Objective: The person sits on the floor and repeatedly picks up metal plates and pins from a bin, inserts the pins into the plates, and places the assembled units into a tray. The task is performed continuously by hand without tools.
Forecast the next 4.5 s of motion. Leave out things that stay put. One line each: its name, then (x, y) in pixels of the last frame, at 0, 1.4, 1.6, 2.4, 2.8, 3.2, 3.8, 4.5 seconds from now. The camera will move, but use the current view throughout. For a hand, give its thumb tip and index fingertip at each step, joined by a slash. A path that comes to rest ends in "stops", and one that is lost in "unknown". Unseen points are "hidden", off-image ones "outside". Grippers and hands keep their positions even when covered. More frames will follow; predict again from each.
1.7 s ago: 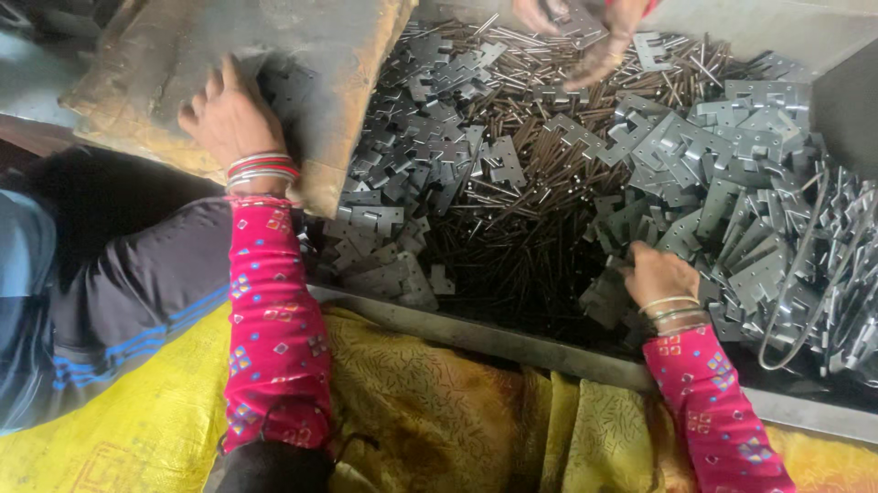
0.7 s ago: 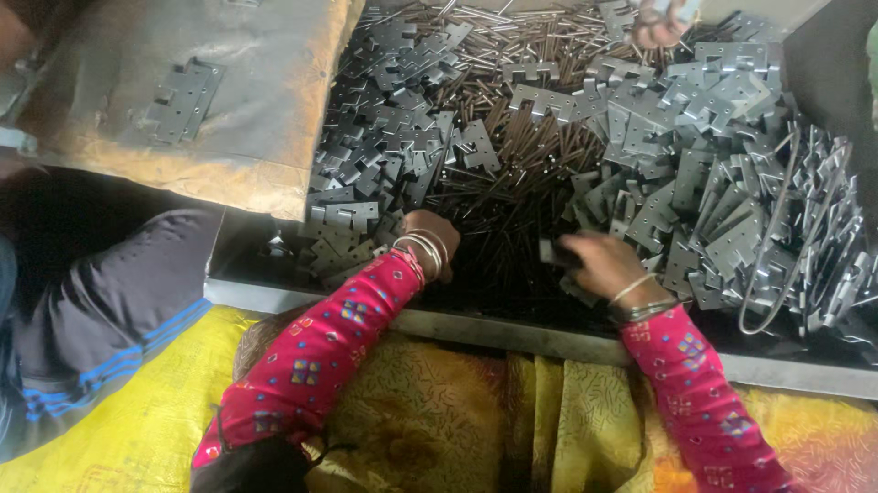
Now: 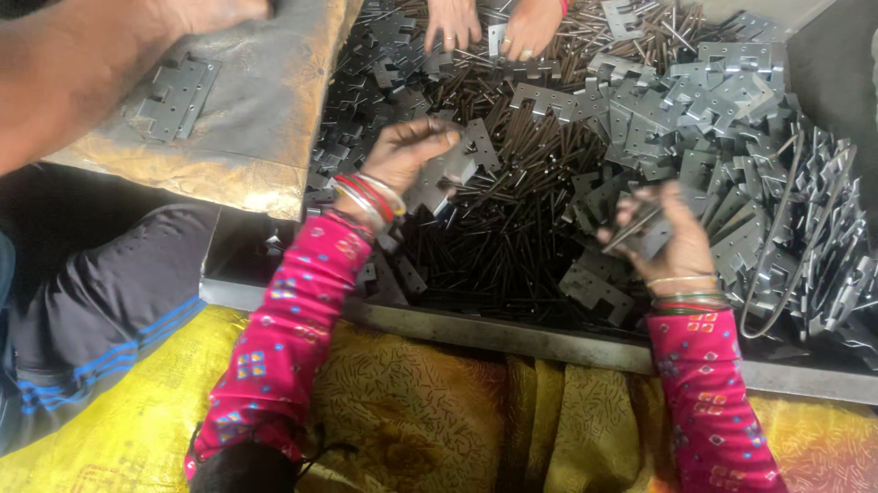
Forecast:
notched hinge plate: hidden (661, 220) (728, 233) (580, 225) (630, 231) (601, 237) (447, 181) (251, 109)
notched hinge plate: hidden hidden hidden hidden (428, 263) (494, 180) (379, 148) (228, 106)
left hand: (451, 150)/(458, 148) (437, 262)/(437, 259) (434, 270)/(430, 266) (439, 248)/(434, 243) (447, 236)/(440, 227) (490, 182)/(494, 169) (343, 129)/(344, 104) (442, 253)/(437, 251)
right hand: (661, 196)/(643, 200) (700, 214)/(698, 212) (773, 200)/(728, 190) (560, 245)/(558, 234) (614, 218)/(600, 213) (585, 225)/(567, 217) (614, 244)/(633, 218) (660, 225)/(635, 202)

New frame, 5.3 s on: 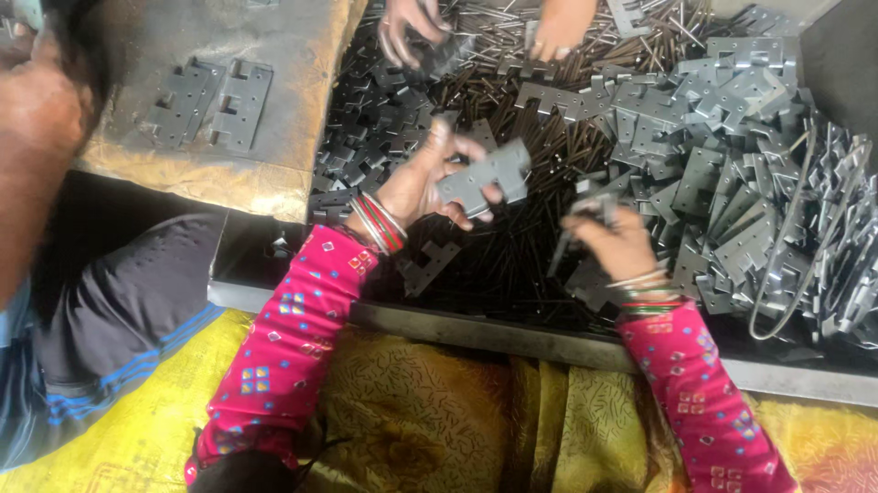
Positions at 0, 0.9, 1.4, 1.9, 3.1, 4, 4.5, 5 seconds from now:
notched hinge plate: (593, 208) (458, 141) (476, 182) (222, 68) (220, 144) stops
notched hinge plate: (484, 178) (449, 164) (465, 180) (208, 73) (197, 140) stops
notched hinge plate: hidden hidden hidden hidden hidden hidden (547, 203) (562, 225)
left hand: (451, 144)/(482, 170) (446, 159)/(445, 132) (465, 202)/(474, 165) (255, 102)/(253, 75) (465, 241)/(454, 231) (588, 212)/(566, 192) (544, 232)/(539, 219) (544, 242)/(545, 228)
right hand: (574, 226)/(569, 221) (603, 233)/(636, 226) (612, 230)/(603, 226) (540, 304)/(536, 293) (555, 288)/(555, 275) (644, 208)/(615, 206) (604, 257)/(629, 218) (652, 256)/(678, 241)

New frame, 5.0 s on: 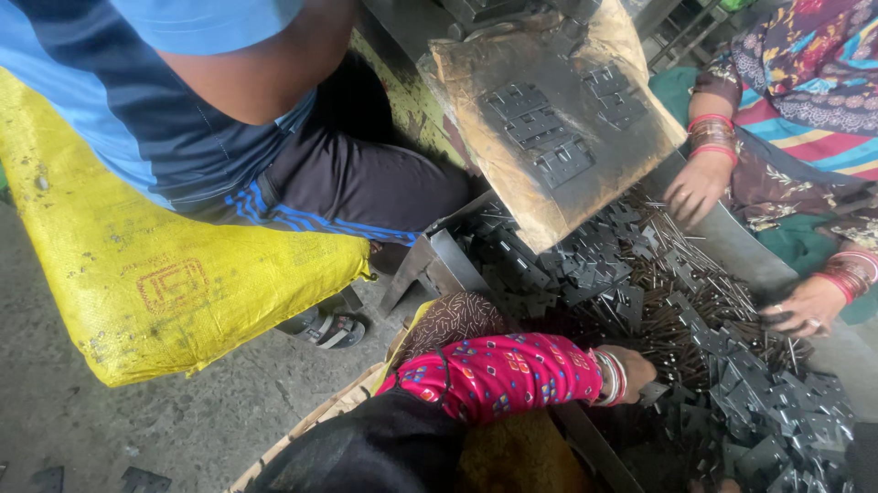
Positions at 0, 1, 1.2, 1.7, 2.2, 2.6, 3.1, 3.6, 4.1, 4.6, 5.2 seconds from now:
notched hinge plate: (653, 393) (653, 291) hidden hidden hidden hidden hidden hidden hidden hidden hidden
notched hinge plate: hidden hidden hidden hidden outside (613, 396) (604, 382) (582, 380) (680, 430) (623, 368) (658, 361)
notched hinge plate: hidden hidden hidden hidden (568, 277) (605, 308) (656, 326) (632, 314) (645, 332) (609, 366) (653, 354)
left hand: (632, 393)/(635, 384) (636, 299)/(653, 289) (609, 221)/(625, 202) (610, 250)/(609, 236) (564, 298)/(566, 296) (602, 303)/(597, 300) (667, 295)/(650, 320) (633, 310)/(635, 306) (663, 336)/(657, 330) (609, 357)/(609, 355) (625, 361)/(652, 339)
right hand: (679, 465)/(701, 469) (662, 467)/(673, 458) (659, 469)/(669, 463) (670, 467)/(671, 458) outside/(718, 471) (602, 393)/(612, 397) (593, 382)/(605, 384) (581, 395)/(590, 387) (709, 413)/(692, 405) (624, 413)/(637, 401) (670, 430)/(679, 427)

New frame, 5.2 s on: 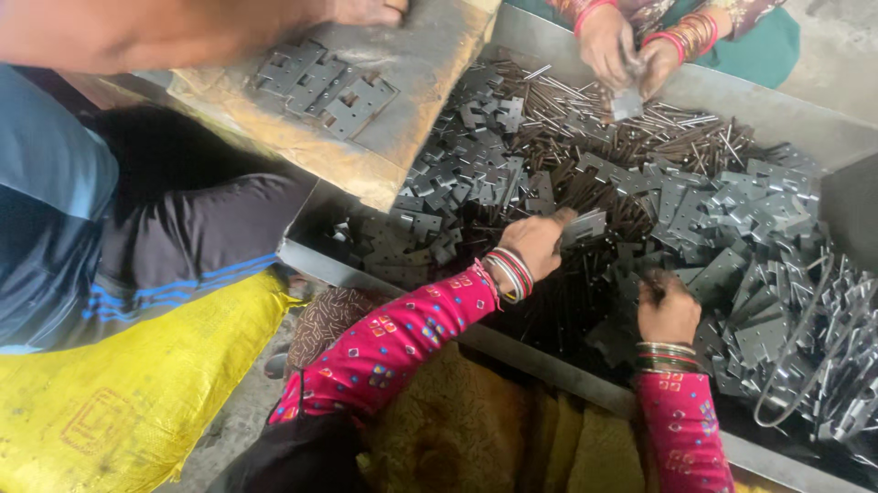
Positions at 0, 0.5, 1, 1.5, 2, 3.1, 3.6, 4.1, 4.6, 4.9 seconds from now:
notched hinge plate: (584, 229) (488, 144) (393, 60) hidden hidden hidden hidden hidden hidden hidden
notched hinge plate: (576, 225) (478, 139) (379, 52) hidden hidden hidden hidden hidden hidden hidden
notched hinge plate: hidden hidden (660, 271) (660, 275) (569, 259) (566, 188) (373, 80) hidden hidden hidden
notched hinge plate: hidden hidden hidden hidden (518, 178) (550, 186) (358, 75) hidden hidden hidden
notched hinge plate: hidden hidden hidden hidden hidden hidden hidden (721, 252) (577, 263) (571, 270)
left hand: (553, 247)/(568, 211) (416, 56)/(414, 46) (489, 197)/(481, 188) (459, 207)/(458, 203) (490, 173)/(504, 152) (532, 215)/(547, 184) (404, 106)/(397, 66) (453, 221)/(448, 215) (456, 217)/(453, 215) (459, 227)/(453, 217)
right hand: (640, 281)/(648, 273) (633, 287)/(643, 283) (707, 274)/(705, 270) (643, 276)/(639, 261) (560, 268)/(566, 259) (630, 277)/(653, 276) (626, 275)/(646, 265) (732, 276)/(728, 259) (584, 274)/(586, 255) (581, 285)/(580, 261)

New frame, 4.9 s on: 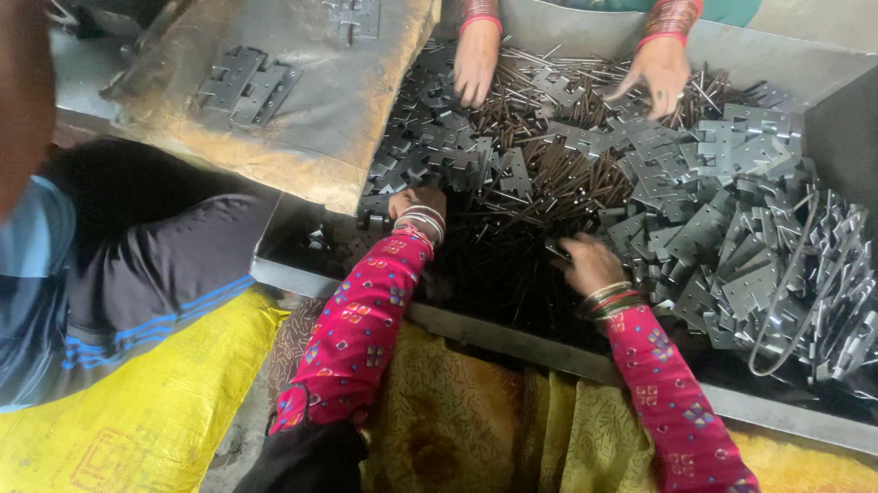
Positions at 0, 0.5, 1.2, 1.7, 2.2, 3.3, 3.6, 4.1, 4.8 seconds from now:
notched hinge plate: (557, 249) (634, 248) (416, 85) (316, 110) (316, 110) hidden hidden hidden hidden
notched hinge plate: hidden (498, 190) (402, 90) (295, 105) (295, 105) hidden hidden hidden hidden
notched hinge plate: hidden hidden hidden hidden (689, 233) (619, 248) (553, 222) (305, 93) hidden
notched hinge plate: hidden hidden hidden hidden hidden (535, 204) (544, 225) (290, 92) hidden
left hand: (434, 223)/(427, 213) (496, 183)/(502, 178) (395, 146)/(394, 96) (459, 186)/(454, 175) (442, 208)/(439, 202) (545, 201)/(542, 192) (539, 243)/(536, 223) (314, 104)/(303, 70) (461, 243)/(457, 241)
right hand: (566, 265)/(563, 240) (645, 217)/(628, 213) (613, 253)/(635, 246) (609, 244)/(629, 235) (750, 226)/(715, 217) (621, 225)/(600, 220) (578, 245)/(566, 233) (610, 282)/(619, 259) (692, 233)/(686, 218)

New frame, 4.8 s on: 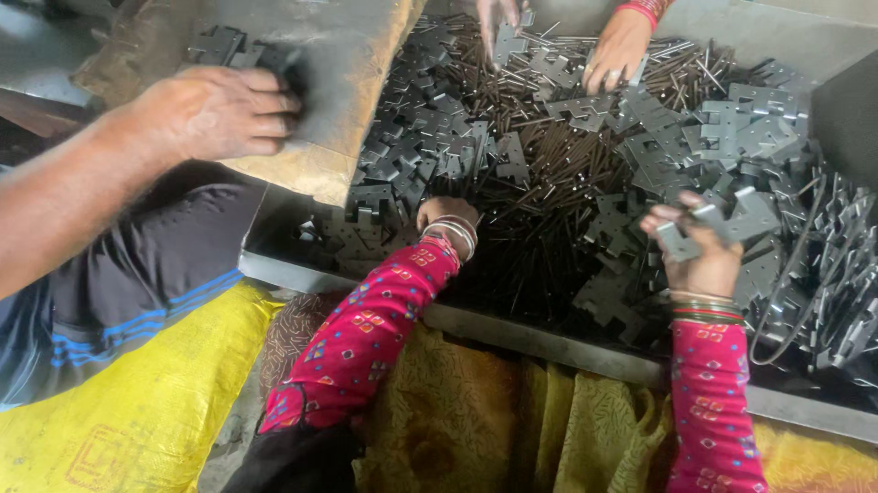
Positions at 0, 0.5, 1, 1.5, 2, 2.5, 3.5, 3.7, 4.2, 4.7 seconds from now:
notched hinge plate: (716, 226) (561, 238) (689, 226) (541, 201) (311, 79) (315, 98) (315, 98) (315, 98) (315, 98) hidden
notched hinge plate: hidden (502, 173) (519, 165) (531, 205) (294, 77) (292, 93) (292, 93) (292, 93) (292, 93) hidden
notched hinge plate: hidden hidden hidden hidden hidden (638, 188) (697, 227) (638, 238) (516, 159) (320, 7)
notched hinge plate: hidden hidden hidden hidden hidden hidden (503, 176) (491, 163) (503, 159) (304, 8)
metal pin: hidden hidden hidden hidden hidden hidden (641, 219) (625, 231) hidden hidden
left hand: (457, 232)/(453, 230) (473, 174)/(488, 154) (499, 187)/(518, 155) (524, 223)/(524, 198) (337, 102)/(316, 53) (441, 214)/(438, 210) (496, 149)/(498, 146) (492, 147)/(498, 153) (490, 183)/(492, 153) (330, 31)/(315, 1)
right hand: (691, 220)/(685, 205) (582, 256)/(571, 237) (680, 203)/(671, 204) (561, 229)/(569, 221) (587, 242)/(608, 227) (682, 208)/(680, 184) (686, 201)/(682, 203) (651, 203)/(635, 200) (585, 261)/(604, 248) (590, 271)/(607, 261)

